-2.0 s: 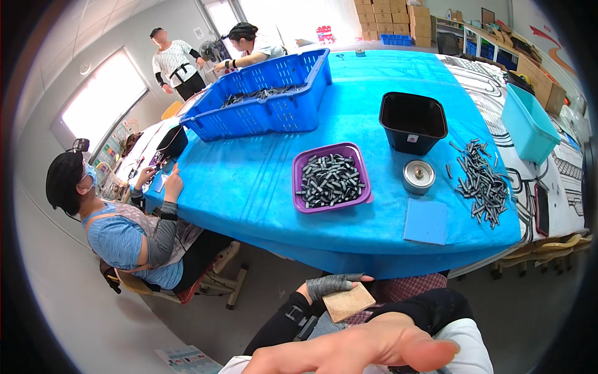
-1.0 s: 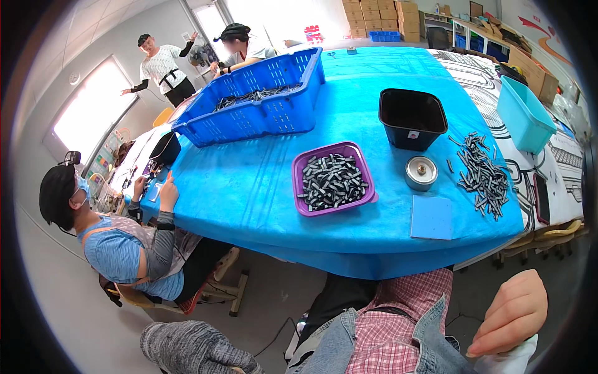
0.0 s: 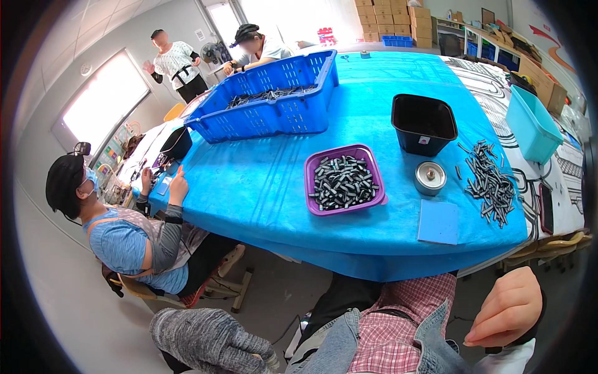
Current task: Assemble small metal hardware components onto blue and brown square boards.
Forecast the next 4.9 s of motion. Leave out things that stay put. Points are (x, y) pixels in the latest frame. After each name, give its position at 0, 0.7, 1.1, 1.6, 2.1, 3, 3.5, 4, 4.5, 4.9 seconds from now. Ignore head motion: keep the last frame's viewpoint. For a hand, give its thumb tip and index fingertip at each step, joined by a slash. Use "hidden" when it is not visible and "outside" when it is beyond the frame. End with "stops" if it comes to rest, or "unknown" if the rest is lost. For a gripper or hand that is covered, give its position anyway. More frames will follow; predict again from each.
brown square wooden board: hidden (279, 352) (340, 301) (348, 293) (369, 301) (387, 320) (389, 320) (386, 317) stops
left hand: (224, 355)/(243, 353) (276, 355)/(291, 348) (348, 273)/(352, 271) (355, 267)/(357, 266) (374, 281)/(378, 278) (397, 304)/(400, 300) (397, 304)/(400, 301) (395, 300)/(398, 300) stops
right hand: (464, 339)/(466, 335) (466, 303)/(471, 289) (478, 226)/(484, 208) (474, 227)/(482, 209) (478, 205)/(482, 199) (480, 196)/(482, 198) (482, 196)/(483, 198) stops

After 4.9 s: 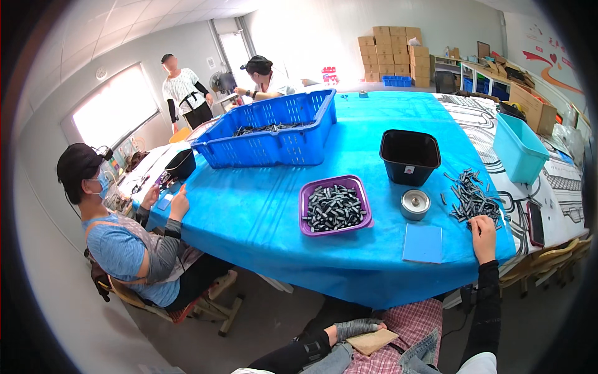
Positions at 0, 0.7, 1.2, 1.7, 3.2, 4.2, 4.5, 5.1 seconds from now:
brown square wooden board: (373, 340) (375, 339) (377, 334) (376, 335) (358, 332) (352, 324) stops
left hand: (380, 324)/(384, 328) (380, 323)/(385, 325) (380, 319)/(386, 321) (380, 320)/(386, 323) (363, 313)/(370, 316) (356, 306)/(362, 307) stops
right hand: (473, 220)/(473, 222) (471, 220)/(473, 222) (471, 220)/(473, 222) (470, 220)/(473, 222) (503, 205)/(462, 183) (488, 210)/(487, 210) (491, 208)/(490, 207) (484, 210)/(486, 209)

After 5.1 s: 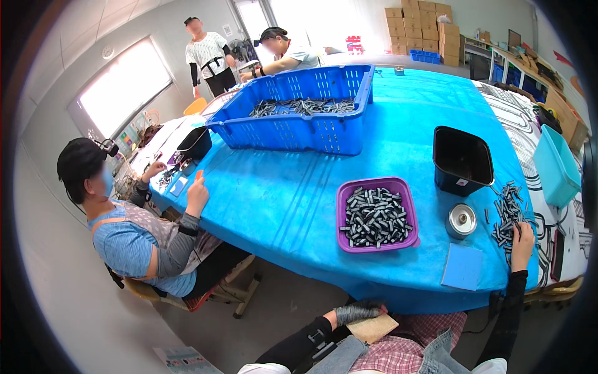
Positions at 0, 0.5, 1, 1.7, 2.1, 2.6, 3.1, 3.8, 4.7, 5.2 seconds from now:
brown square wooden board: (372, 327) (369, 327) (368, 327) (365, 326) (362, 326) (361, 328) (362, 328) (363, 328) (353, 358) (307, 340)
small black and grey strip: hidden hidden hidden hidden hidden hidden hidden hidden (378, 319) (319, 316)
left hand: (381, 312)/(385, 311) (378, 311)/(381, 312) (377, 310)/(380, 312) (375, 308)/(379, 310) (370, 310)/(373, 309) (370, 310)/(373, 308) (371, 310)/(374, 310) (374, 309)/(376, 310) (370, 315)/(377, 306) (312, 306)/(319, 310)
right hand: (517, 226)/(518, 225) (524, 226)/(525, 220) (525, 227)/(526, 219) (521, 223)/(522, 222) (523, 221)/(523, 217) (521, 222)/(521, 217) (521, 222)/(522, 220) (519, 222)/(520, 220) (397, 326)/(401, 321) (324, 249)/(312, 271)

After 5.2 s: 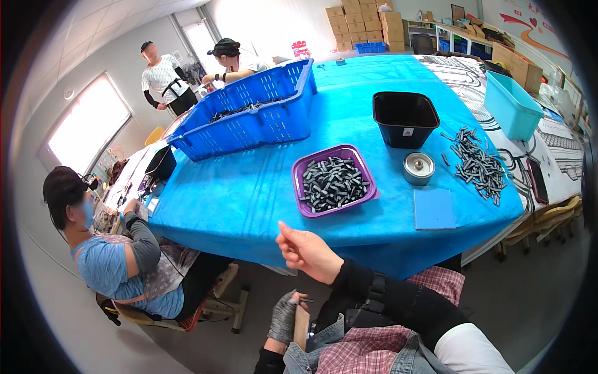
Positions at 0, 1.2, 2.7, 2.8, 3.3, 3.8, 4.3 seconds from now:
brown square wooden board: (301, 327) (351, 301) (375, 301) (375, 301) stops
small black and grey strip: (306, 300) (371, 273) (386, 267) stops
left hand: (295, 290)/(305, 294) (367, 271)/(367, 259) (380, 267)/(376, 260) stops
right hand: (287, 221)/(281, 245) (377, 276)/(376, 271) (392, 264)/(390, 264) stops

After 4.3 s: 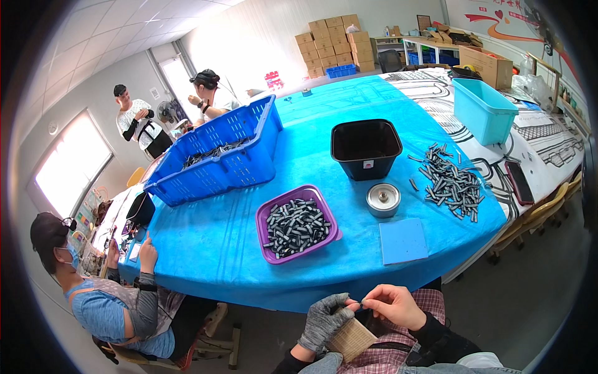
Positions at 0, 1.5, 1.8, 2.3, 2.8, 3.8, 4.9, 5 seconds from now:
brown square wooden board: (351, 339) (350, 343) (348, 343) (351, 365) (342, 337) stops
small black and grey strip: (360, 303) (358, 308) (353, 308) (387, 194) (385, 191) (385, 192) stops
left hand: (354, 307)/(351, 300) (351, 308)/(349, 304) (346, 308)/(343, 302) (349, 345)/(355, 344) (332, 326)/(343, 324) (336, 329)/(343, 326) stops
right hand: (366, 301)/(364, 300) (365, 305)/(363, 304) (362, 304)/(361, 304) (396, 193)/(400, 193) (391, 190)/(395, 189) (391, 192)/(396, 191) (393, 194)/(399, 193) (394, 197)/(400, 196)

